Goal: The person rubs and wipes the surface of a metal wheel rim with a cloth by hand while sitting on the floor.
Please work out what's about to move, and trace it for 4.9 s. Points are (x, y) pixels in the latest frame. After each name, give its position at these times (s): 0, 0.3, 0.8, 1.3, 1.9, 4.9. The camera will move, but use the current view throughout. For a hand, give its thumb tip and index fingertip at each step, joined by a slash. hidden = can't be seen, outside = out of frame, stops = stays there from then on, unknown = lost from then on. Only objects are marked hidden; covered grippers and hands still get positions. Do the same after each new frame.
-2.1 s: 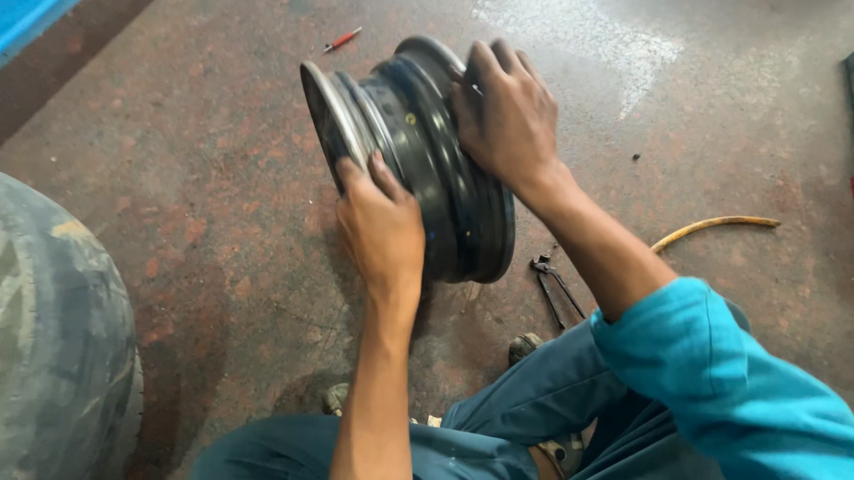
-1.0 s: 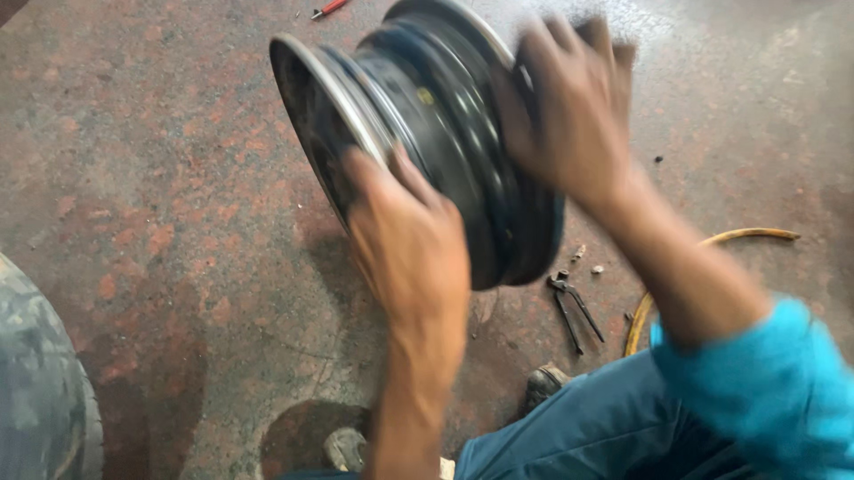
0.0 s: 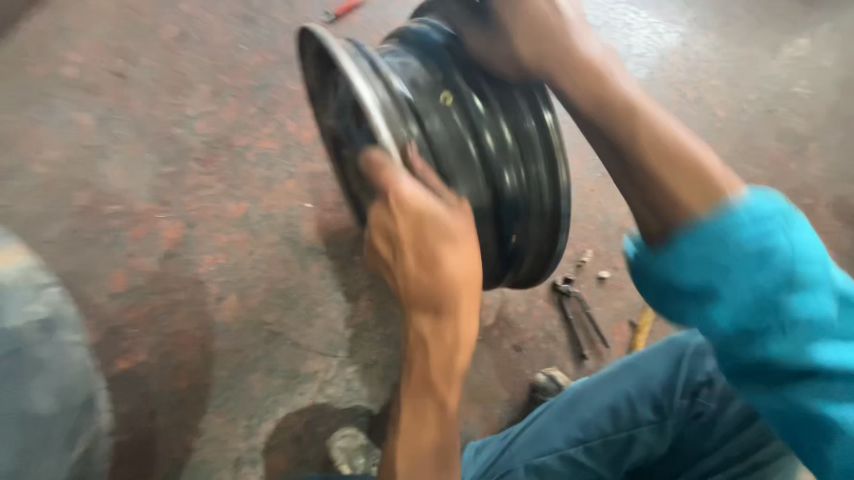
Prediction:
black metal wheel rim: (435, 147) (419, 140) (421, 145) (426, 158) (429, 180) (429, 155)
small dark scouring cloth: hidden hidden hidden (464, 9) (460, 20) outside
left hand: (417, 161)/(403, 174) (365, 68)/(357, 83) (387, 134)/(382, 145) (424, 197)/(402, 204) (429, 239)/(404, 239) (430, 222)/(400, 218)

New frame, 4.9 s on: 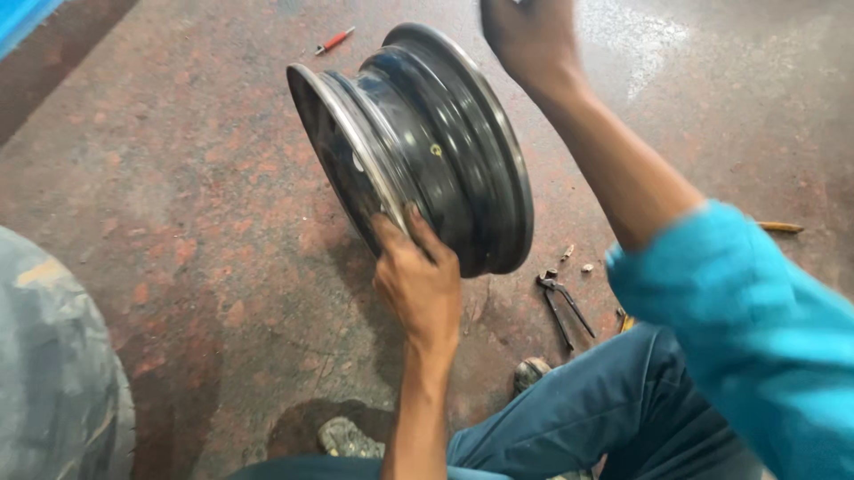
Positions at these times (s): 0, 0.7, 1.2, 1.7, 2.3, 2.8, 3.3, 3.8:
black metal wheel rim: (411, 153) (409, 166) (447, 210) (426, 166) (403, 129) (436, 164) (434, 167) (434, 177)
small dark scouring cloth: (491, 19) (663, 264) (604, 267) hidden hidden hidden hidden hidden
left hand: (413, 209)/(391, 210) (439, 282)/(426, 279) (417, 265)/(414, 284) (376, 152)/(372, 177) (403, 140)/(378, 147) (397, 156)/(400, 178) (386, 133)/(388, 164) (382, 155)/(383, 179)
right hand: outside/(488, 1) (668, 232)/(672, 235) (582, 240)/(587, 228) (479, 135)/(496, 108) (472, 81)/(485, 73) (523, 221)/(540, 215) (493, 154)/(506, 141) (459, 113)/(469, 90)

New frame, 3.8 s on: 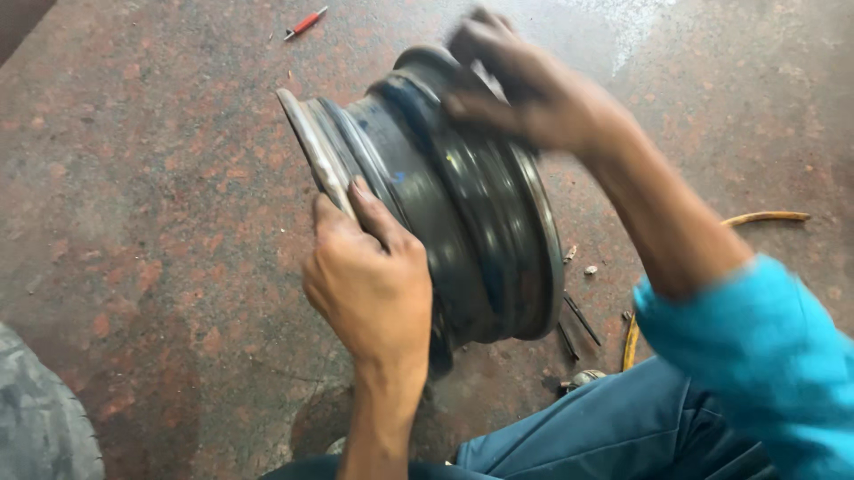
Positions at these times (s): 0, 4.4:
black metal wheel rim: (427, 200) (396, 137)
left hand: (363, 180)/(365, 207) (387, 162)/(348, 159)

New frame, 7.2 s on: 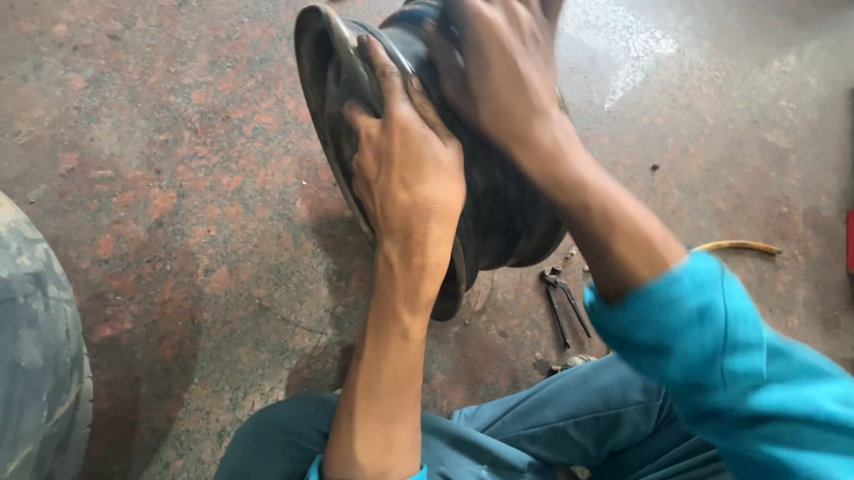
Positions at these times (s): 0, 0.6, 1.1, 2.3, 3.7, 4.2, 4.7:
black metal wheel rim: (438, 147) (441, 137) (444, 137) (462, 140) (466, 150) (464, 147) (460, 140)
left hand: (417, 85)/(362, 29) (417, 97)/(372, 37) (421, 109)/(376, 44) (430, 146)/(406, 82) (417, 142)/(402, 74) (412, 123)/(398, 72) (400, 103)/(387, 50)
right hand: (437, 28)/outside (455, 111)/(463, 80) (462, 162)/(451, 109) (492, 225)/(488, 166) (450, 136)/(438, 84) (433, 125)/(425, 66) (433, 99)/(433, 50)

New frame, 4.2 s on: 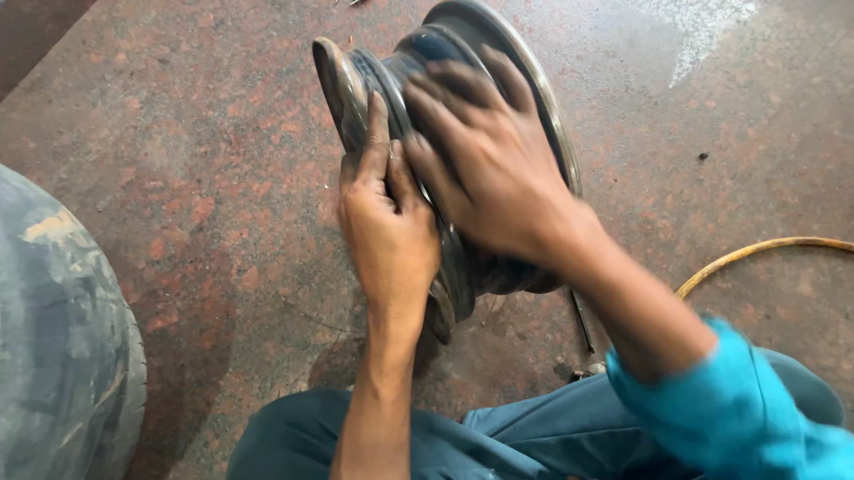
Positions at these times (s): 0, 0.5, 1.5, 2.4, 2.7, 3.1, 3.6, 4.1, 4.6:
black metal wheel rim: (451, 163) (450, 154) (453, 179) (468, 182) (469, 187) (456, 160) (456, 156) (459, 153) (449, 145)
small dark scouring cloth: hidden hidden hidden hidden hidden hidden (495, 220) (487, 212) (550, 149)
left hand: (396, 141)/(378, 92) (386, 121)/(371, 69) (410, 166)/(390, 100) (461, 267)/(445, 211) (450, 239)/(436, 182) (421, 167)/(403, 106) (403, 133)/(381, 72) (397, 93)/(377, 41) (388, 102)/(373, 60)
right hand: (418, 142)/(413, 82) (420, 115)/(423, 64) (394, 81)/(405, 83) (520, 299)/(486, 235) (405, 85)/(401, 61) (484, 231)/(478, 173) (486, 274)/(490, 207) (486, 276)/(487, 213) (552, 230)/(541, 166)

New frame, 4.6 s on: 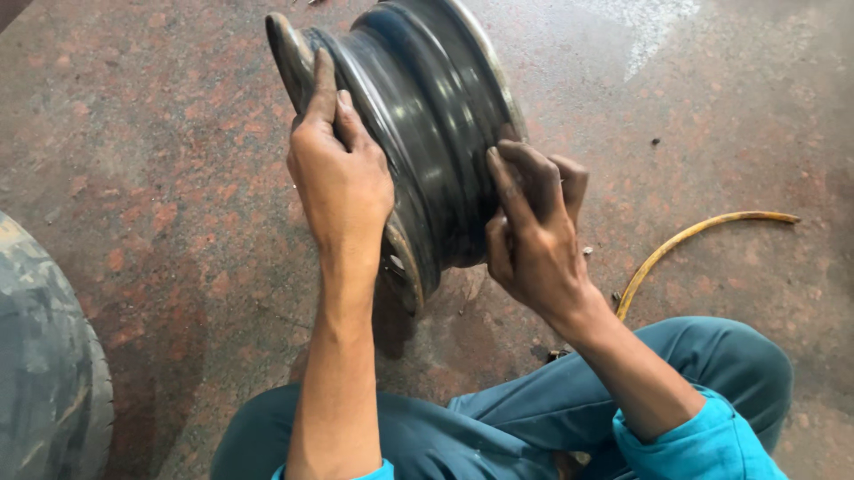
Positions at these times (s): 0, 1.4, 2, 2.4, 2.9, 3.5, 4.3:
small dark scouring cloth: (504, 139) (505, 167) (515, 186) (516, 178) (516, 169) (517, 159) hidden
left hand: (344, 100)/(326, 59) (343, 83)/(313, 38) (403, 120)/(337, 69) (427, 167)/(358, 108) (434, 135)/(345, 74) (409, 123)/(342, 59) (410, 145)/(340, 82)
right hand: (512, 218)/(496, 155) (504, 183)/(511, 160) (510, 184)/(516, 160) (495, 146)/(498, 114) (433, 37)/(437, 22) (504, 178)/(517, 148) (504, 137)/(502, 115)

